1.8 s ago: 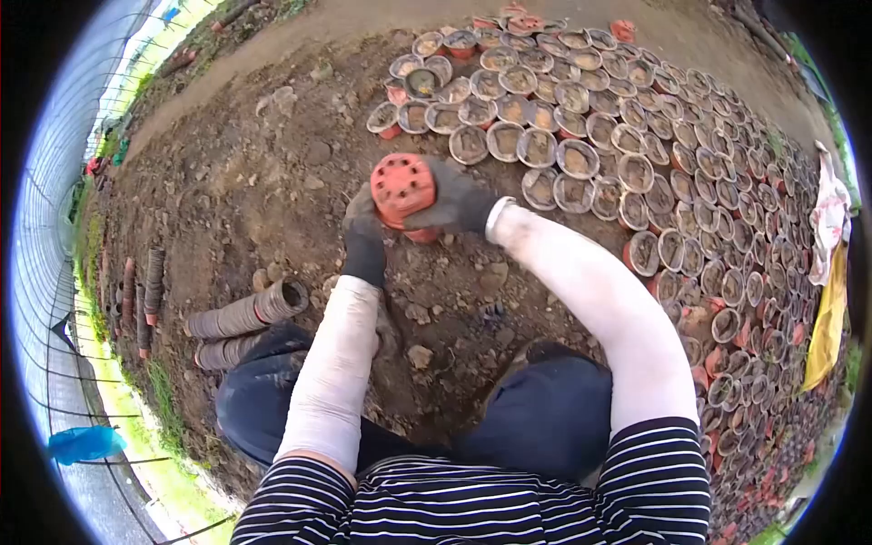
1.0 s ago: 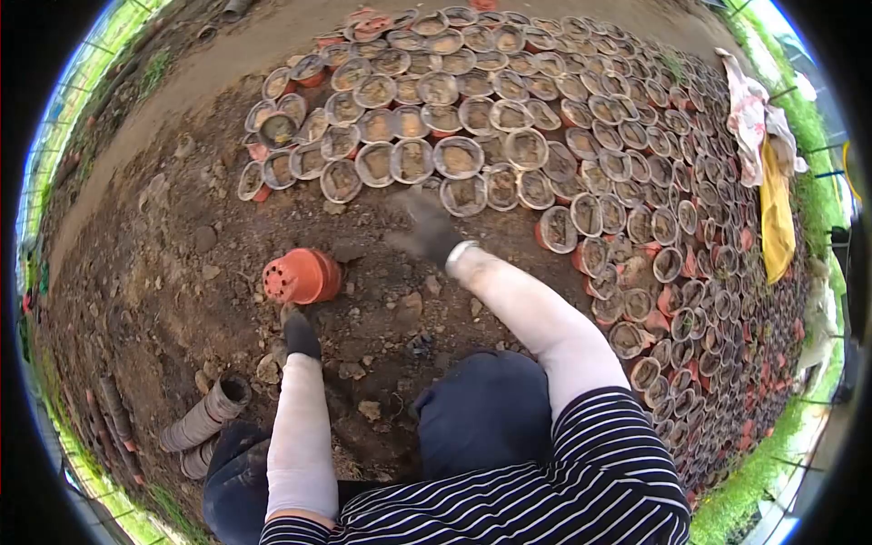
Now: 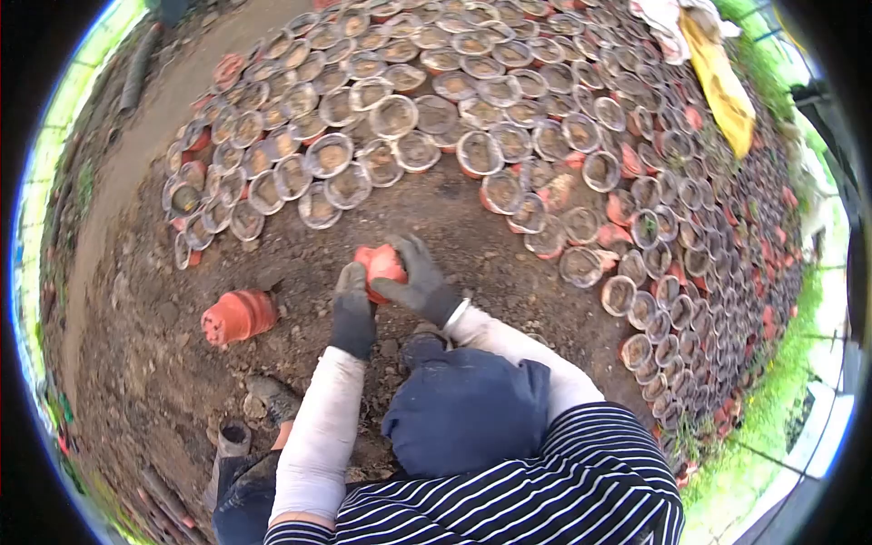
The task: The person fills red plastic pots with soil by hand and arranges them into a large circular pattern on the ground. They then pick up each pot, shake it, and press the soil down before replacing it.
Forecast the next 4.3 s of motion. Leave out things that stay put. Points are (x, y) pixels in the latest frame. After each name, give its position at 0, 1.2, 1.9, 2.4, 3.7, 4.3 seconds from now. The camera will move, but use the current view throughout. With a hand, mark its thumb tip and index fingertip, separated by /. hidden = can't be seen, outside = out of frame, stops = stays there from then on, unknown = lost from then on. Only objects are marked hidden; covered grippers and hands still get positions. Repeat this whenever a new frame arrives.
red plastic pot: (380, 271) (391, 285) (368, 269) (371, 287) (379, 289) (367, 285)
red plastic pot: (501, 192) (501, 192) (408, 261) (403, 280) (395, 268) (373, 282)
left hand: (355, 264)/(369, 257) (373, 271)/(396, 266) (379, 268)/(385, 253) (378, 280)/(391, 276) (365, 267)/(390, 250) (361, 278)/(375, 265)
right hand: (382, 270)/(393, 240) (402, 287)/(399, 261) (435, 237)/(422, 237) (395, 276)/(401, 245) (395, 287)/(393, 247) (519, 228)/(525, 224)

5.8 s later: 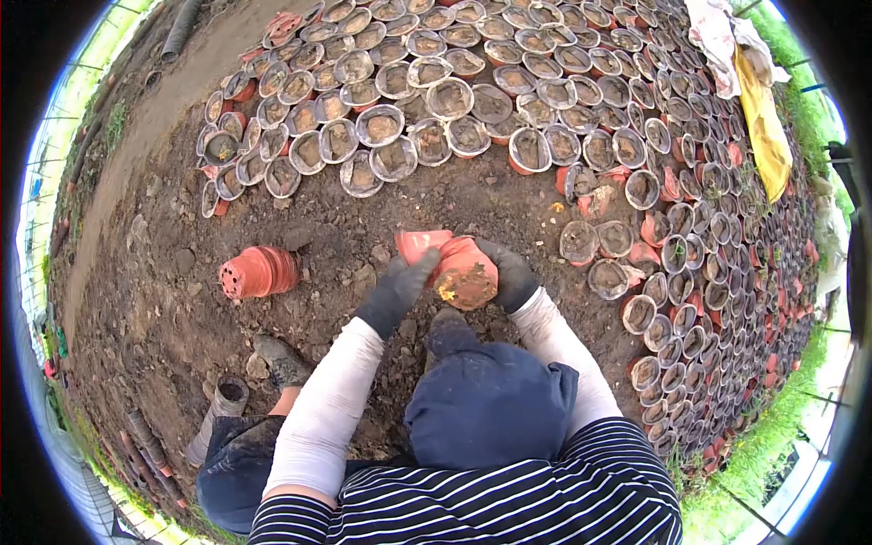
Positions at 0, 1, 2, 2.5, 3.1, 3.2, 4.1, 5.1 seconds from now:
red plastic pot: (421, 249) (417, 262) (408, 255) (422, 275) (411, 264) (412, 269) (388, 234) (387, 265)
red plastic pot: (466, 272) (479, 242) (431, 244) (439, 253) (430, 263) (428, 268) (396, 231) (394, 265)
red plastic pot: (579, 243) (579, 243) (579, 243) (579, 243) (579, 243) (579, 240) (449, 238) (505, 256)
left hand: (437, 250)/(440, 248) (422, 249)/(431, 251) (417, 250)/(431, 241) (391, 231)/(439, 222) (416, 257)/(427, 245) (412, 263)/(417, 248) (417, 246)/(408, 226) (404, 278)/(399, 265)
right hand: (476, 258)/(459, 242) (491, 218)/(492, 213) (432, 248)/(435, 215) (437, 283)/(426, 238) (579, 242)/(594, 248) (579, 238)/(596, 244) (483, 221)/(467, 218) (491, 253)/(508, 239)

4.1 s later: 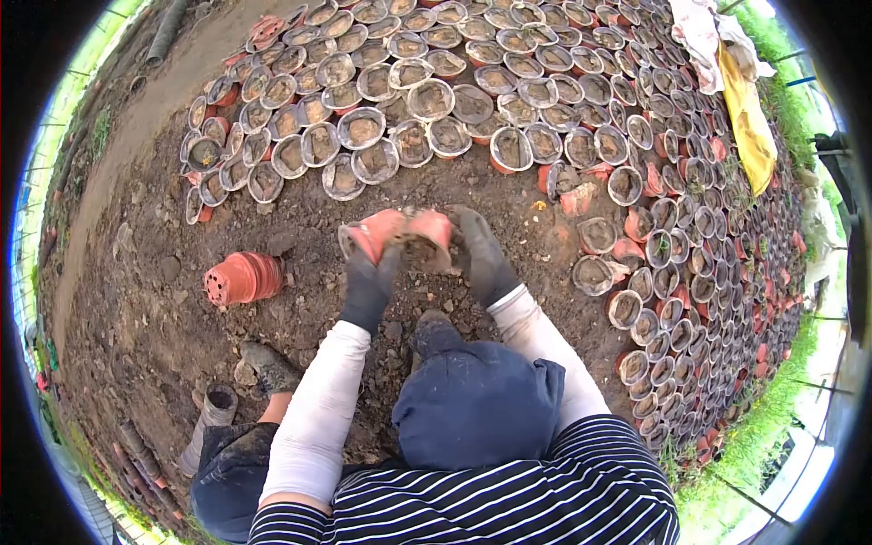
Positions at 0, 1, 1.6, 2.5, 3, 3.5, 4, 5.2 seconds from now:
red plastic pot: (371, 236) (370, 268) (268, 304) hidden hidden hidden hidden hidden
red plastic pot: (377, 233) (375, 265) (276, 296) hidden hidden hidden hidden hidden
red plastic pot: (431, 238) (492, 259) (589, 326) hidden outside (571, 204) (467, 193) (433, 223)
crumpled red plastic pot: (578, 199) (578, 199) (578, 199) (578, 199) (578, 199) (578, 199) (578, 199) (491, 230)
left hand: (399, 248)/(390, 227) (387, 280)/(382, 267) (283, 306)/(280, 272) unknown
right hand: (464, 220)/(449, 218) (474, 253)/(491, 238) (553, 285)/(564, 269) unknown

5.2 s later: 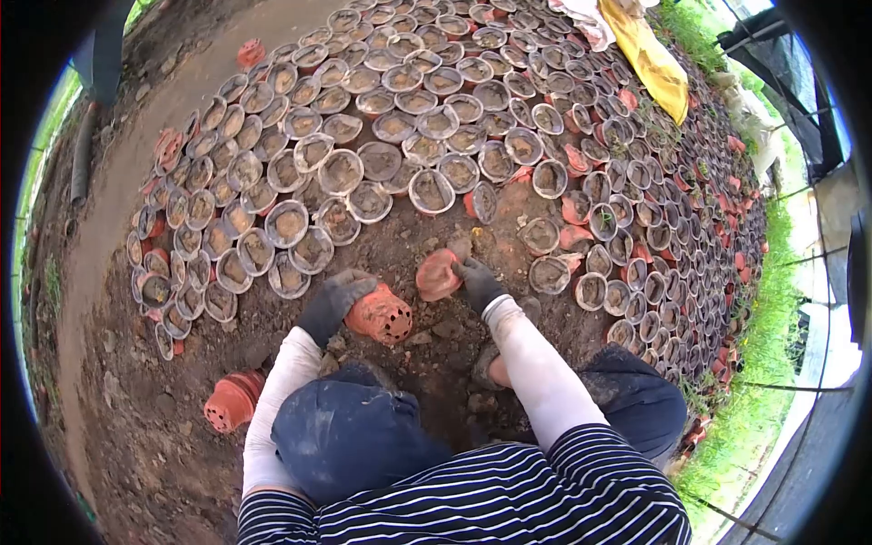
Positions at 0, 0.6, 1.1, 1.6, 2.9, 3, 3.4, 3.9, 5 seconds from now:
red plastic pot: (380, 315) (388, 333) (385, 344) (383, 336) (369, 282) (369, 282) hidden hidden hidden
crumpled red plastic pot: (439, 274) (408, 267) (403, 291) (407, 276) (399, 273) (399, 274) (391, 276) (375, 275) (359, 291)
left hand: (367, 286)/(372, 285) (388, 281)/(400, 288) (391, 293)/(402, 298) (382, 284)/(396, 288) (357, 257)/(357, 247) (370, 261)/(366, 249) (361, 260)/(364, 246) (337, 258)/(347, 242) (329, 276)/(338, 266)
right hand: (453, 264)/(448, 259) (425, 256)/(420, 235) (402, 322)/(394, 266) (425, 257)/(412, 247) (422, 259)/(413, 262) (419, 260)/(412, 262) (417, 263)/(413, 256) (402, 268)/(393, 256) (360, 316)/(357, 261)

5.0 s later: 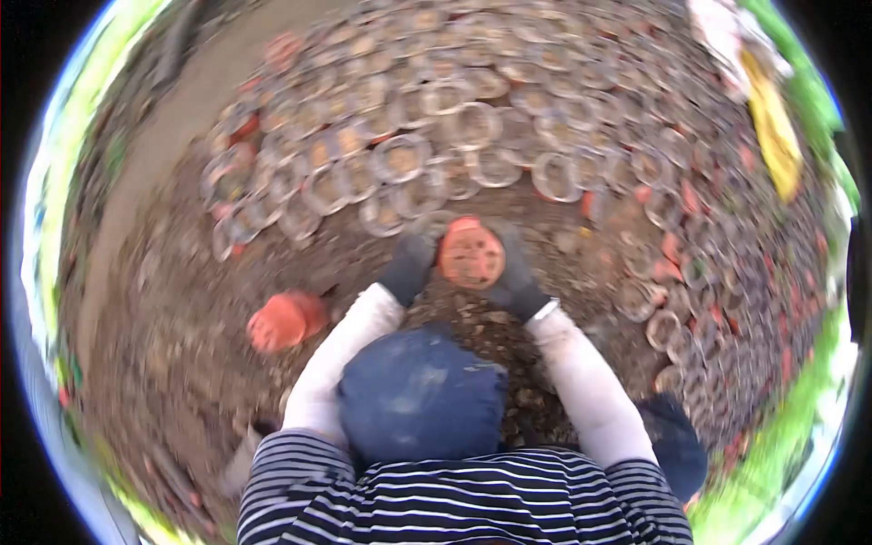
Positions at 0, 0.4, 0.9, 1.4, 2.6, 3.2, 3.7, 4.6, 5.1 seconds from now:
stack of red plastic pots: (286, 320) (286, 320) (276, 343) (290, 324) (290, 310) stops
crumpled red plastic pot: (470, 253) (282, 276) (270, 343) (286, 326) (276, 317) stops
red plastic pot: (383, 213) (383, 213) (383, 213) (383, 213) (383, 213) (383, 211) (402, 249) (524, 266) (552, 240)
left hand: (443, 227)/(455, 221) (244, 333)/(233, 323) (283, 353)/(273, 333) (288, 336)/(283, 318) (291, 326)/(270, 300) (293, 267)/(274, 246) (394, 250)/(390, 227) (488, 256)/(504, 258) (473, 245)/(481, 242)
right hand: (462, 278)/(478, 222) (293, 316)/(268, 258) (288, 350)/(250, 313) (299, 346)/(270, 300) (412, 222)/(402, 211) (404, 230)/(394, 223) (420, 240)/(414, 237) (526, 249)/(537, 249) (552, 256)/(573, 225)

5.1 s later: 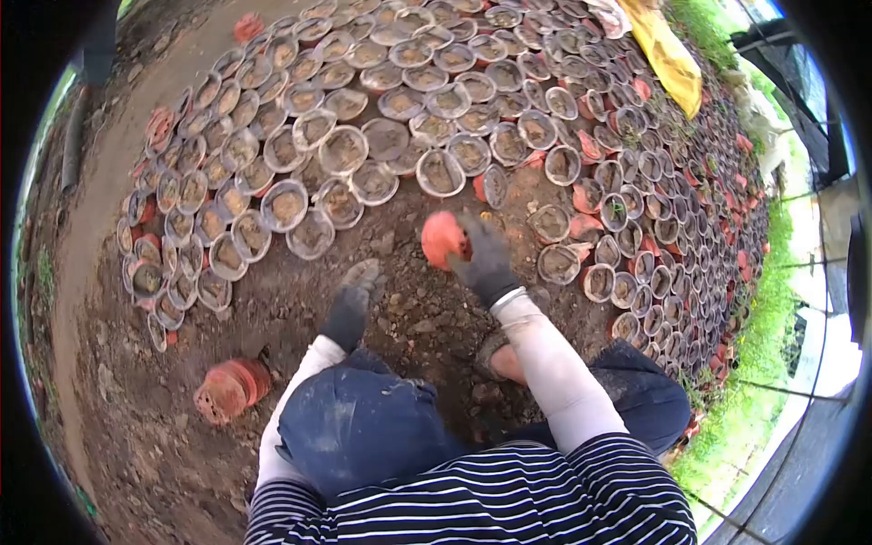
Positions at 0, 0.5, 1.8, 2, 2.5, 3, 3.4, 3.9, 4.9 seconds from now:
red plastic pot: (444, 240) (366, 266) (396, 258) (386, 268) (379, 281) (375, 285) (360, 262) (362, 260) (364, 274)
red plastic pot: (490, 187) (488, 188) (422, 250) (416, 265) (393, 294) (402, 288) (443, 266) (447, 252) (398, 264)
left hand: (368, 271)/(377, 264) (359, 269)/(372, 267) (389, 262)/(396, 244) (392, 290)/(400, 267) (380, 269)/(398, 274) (384, 287)/(390, 263) (360, 272)/(356, 250) (352, 266)/(354, 243) (356, 261)/(383, 242)
right hand: (450, 255)/(462, 218) (470, 204)/(489, 186) (449, 231)/(423, 224) (438, 248)/(428, 238) (397, 291)/(403, 250) (408, 284)/(411, 258) (444, 258)/(442, 242) (458, 247)/(452, 223) (382, 304)/(379, 255)

